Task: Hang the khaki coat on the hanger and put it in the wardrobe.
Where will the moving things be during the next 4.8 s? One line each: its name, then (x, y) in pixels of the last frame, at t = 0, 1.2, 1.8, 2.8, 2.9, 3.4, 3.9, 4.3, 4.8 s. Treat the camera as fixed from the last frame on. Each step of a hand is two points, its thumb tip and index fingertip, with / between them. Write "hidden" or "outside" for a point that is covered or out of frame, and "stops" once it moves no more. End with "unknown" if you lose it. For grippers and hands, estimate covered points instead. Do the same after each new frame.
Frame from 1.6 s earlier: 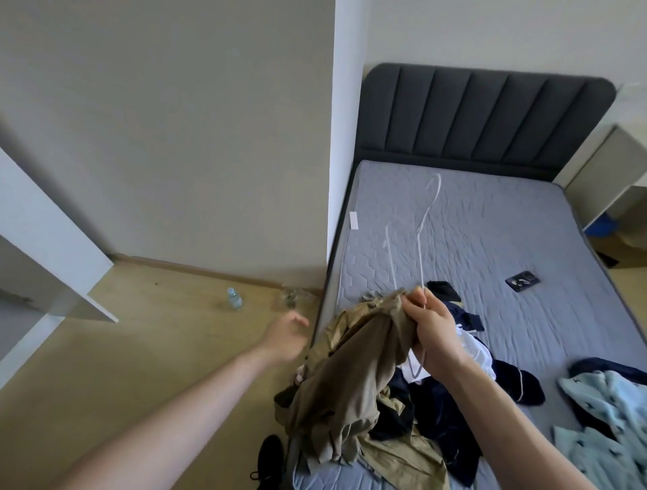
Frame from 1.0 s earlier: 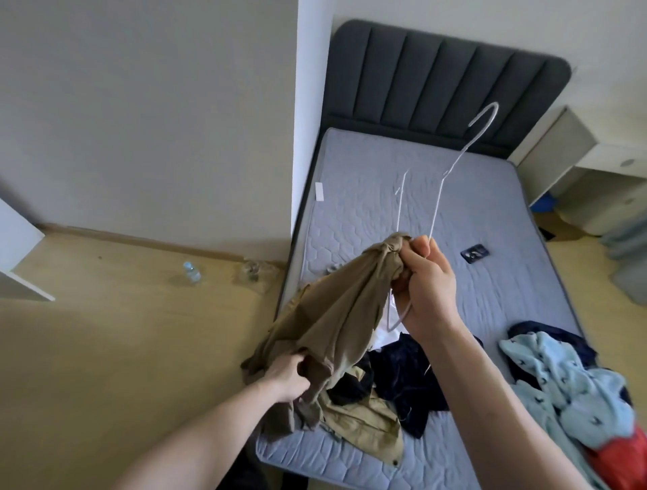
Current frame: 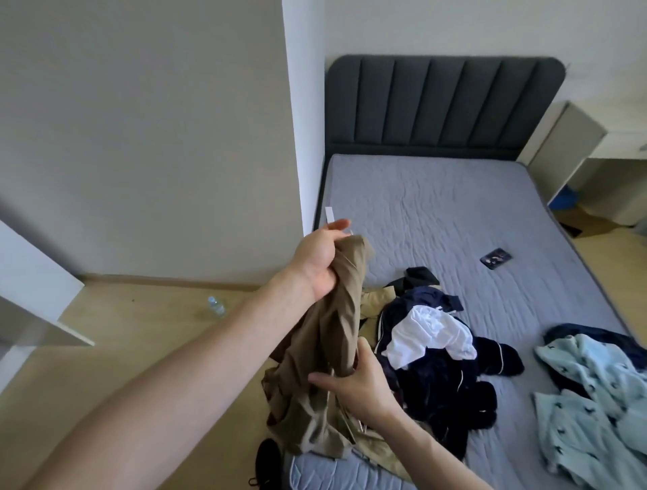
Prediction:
khaki zip-up coat: (318, 349) (317, 283) (325, 338) (347, 358) (348, 358) (339, 344) (276, 344) (216, 381) (87, 412)
white wire hanger: (339, 399) (402, 260) (376, 201) (388, 231) (389, 234) (381, 232) (326, 221) (227, 226) (151, 276)
left hand: (346, 241)/(348, 228) (287, 140)/(281, 131) (290, 275)/(267, 245) (342, 268)/(336, 269) (347, 272)/(335, 271) (312, 271)/(315, 278) (245, 309)/(249, 319) (223, 298)/(212, 277) (57, 286)/(35, 317)
right hand: (310, 376)/(337, 354) (352, 280)/(373, 295) (342, 239)/(374, 248) (346, 230)/(355, 232) (346, 229)/(350, 229) (339, 226)/(340, 225) (284, 232)/(308, 239) (195, 256)/(230, 259) (175, 279)/(204, 316)

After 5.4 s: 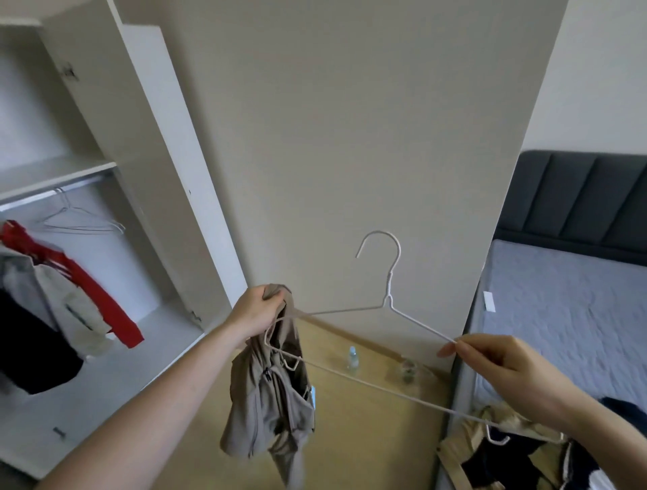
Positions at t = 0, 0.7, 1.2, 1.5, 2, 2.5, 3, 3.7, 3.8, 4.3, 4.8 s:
khaki zip-up coat: (271, 389) (293, 373) (336, 333) (343, 331) (343, 327) (323, 336) (341, 321) (371, 328) (375, 335) (409, 351) (491, 392)
white wire hanger: (384, 343) (350, 317) (403, 295) (411, 285) (421, 255) (363, 271) (352, 262) (429, 227) (441, 229) (500, 278) (578, 356)
left hand: (280, 291)/(274, 309) (313, 250)/(295, 275) (332, 271)/(344, 227) (351, 220)/(340, 211) (355, 195)/(320, 188) (308, 211)/(265, 201) (291, 216)/(272, 230) (346, 199)/(310, 218) (367, 197)/(337, 213) (426, 469)/(404, 413) (429, 417)/(430, 413)
right hand: (461, 340)/(441, 350) (400, 341)/(393, 363) (448, 326)/(439, 358) (469, 319)/(453, 345) (415, 391)/(421, 416) (475, 324)/(480, 334) (456, 184)/(469, 207) (464, 248)/(445, 255) (474, 252)/(453, 264) (522, 303)/(501, 320) (606, 387)/(580, 400)

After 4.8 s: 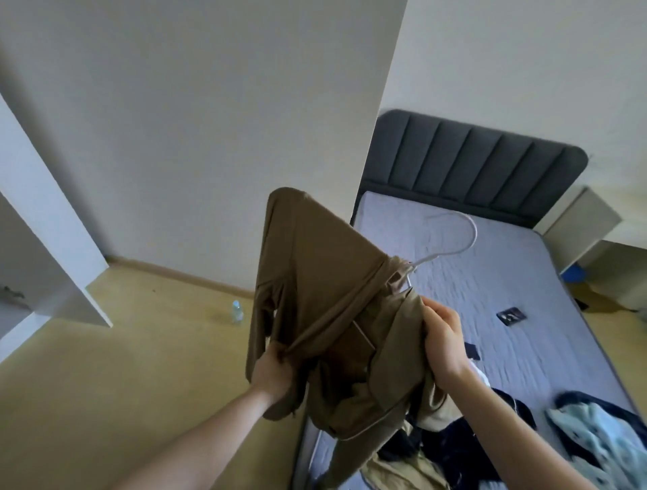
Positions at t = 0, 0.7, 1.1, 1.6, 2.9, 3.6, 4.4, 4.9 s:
khaki zip-up coat: (339, 323) (389, 394) (391, 425) (391, 421) (389, 432) (390, 431) (415, 376) (274, 351)
white wire hanger: (399, 283) (439, 371) (441, 406) (438, 401) (438, 401) (448, 404) (427, 335) (263, 288)
left hand: (290, 356)/(292, 352) (324, 381)/(317, 377) (351, 399)/(349, 406) (357, 401)/(354, 411) (348, 413)/(340, 414) (365, 411)/(365, 400) (357, 352)/(359, 316) (198, 306)/(183, 307)
right hand: (414, 305)/(397, 318) (443, 393)/(439, 401) (449, 422)/(439, 431) (380, 430)/(381, 430) (445, 435)/(456, 439) (445, 458)/(448, 461) (436, 370)/(444, 388) (316, 309)/(317, 309)

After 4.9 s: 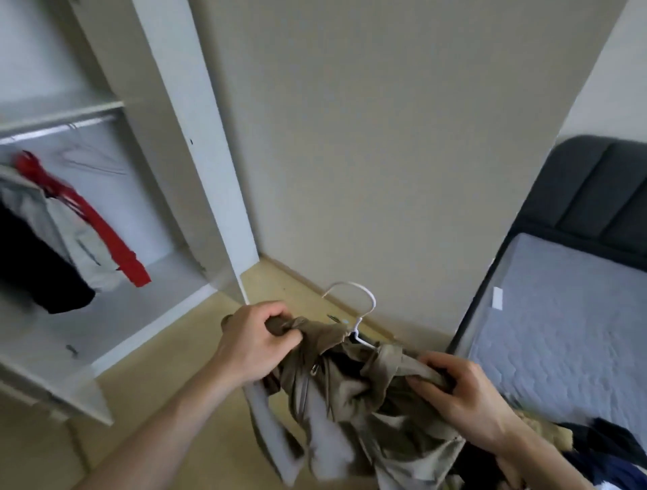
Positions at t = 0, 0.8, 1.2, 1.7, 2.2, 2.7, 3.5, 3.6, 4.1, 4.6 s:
khaki zip-up coat: (354, 409) (153, 276) (160, 224) (145, 197) (118, 182) (112, 188) (102, 190) (101, 192) (91, 201) (85, 209)
white wire hanger: (356, 338) (122, 209) (138, 166) (114, 140) (88, 132) (83, 140) hidden hidden hidden hidden
left hand: (295, 335)/(283, 331) (83, 217)/(72, 222) (106, 172)/(102, 166) (34, 162)/(21, 150) outside outside outside outside outside outside
right hand: (412, 379)/(414, 378) (186, 231)/(195, 242) (187, 187)/(192, 196) (151, 157)/(148, 167) (115, 150)/(113, 158) (108, 158)/(106, 162) (79, 154)/(80, 157) (73, 152)/(75, 157) (54, 151)/(56, 157) (51, 168)/(57, 174)

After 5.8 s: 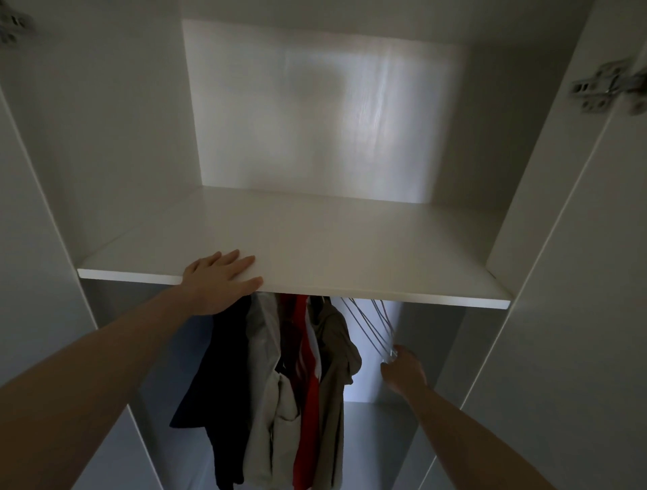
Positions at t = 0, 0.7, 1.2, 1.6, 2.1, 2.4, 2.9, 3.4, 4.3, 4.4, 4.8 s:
white wire hanger: hidden hidden hidden hidden hidden (375, 327) (361, 341) (358, 340) (362, 358) (362, 365) (374, 406)
left hand: (256, 278)/(250, 253) (256, 279)/(251, 253) (256, 279)/(251, 253) (256, 279)/(252, 253) (255, 279)/(252, 253) (255, 279)/(252, 254) (256, 279)/(252, 253) (256, 279)/(252, 254) (257, 278)/(252, 253) (257, 278)/(252, 254) (245, 305)/(239, 277)
right hand: (385, 361)/(394, 345) (380, 360)/(392, 343) (373, 352)/(386, 342) (385, 348)/(403, 327) (390, 345)/(406, 326) (388, 347)/(398, 336) (371, 336)/(371, 343) (357, 350)/(356, 344) (359, 387)/(361, 380) (375, 394)/(372, 389) (397, 448)/(395, 457)

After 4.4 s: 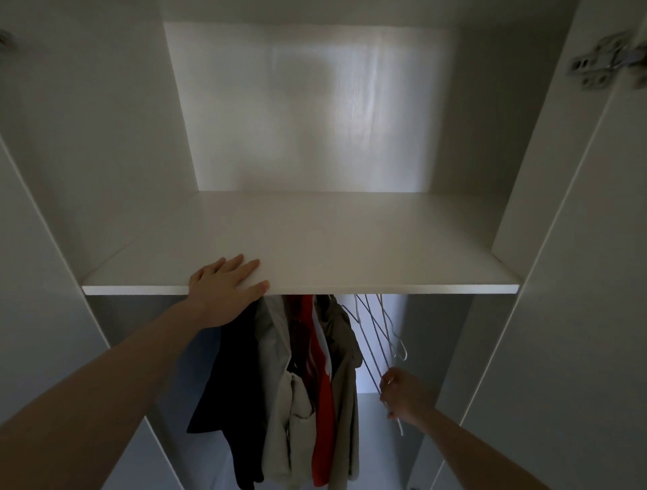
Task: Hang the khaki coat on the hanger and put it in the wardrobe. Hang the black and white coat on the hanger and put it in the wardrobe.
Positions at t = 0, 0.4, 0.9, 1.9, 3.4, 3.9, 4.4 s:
white wire hanger: (374, 359) (389, 399) (383, 466) hidden hidden hidden hidden
left hand: (263, 281)/(256, 257) (254, 309)/(245, 281) (273, 354)/(263, 308) unknown
right hand: (389, 386)/(385, 382) (415, 438)/(415, 447) outside unknown

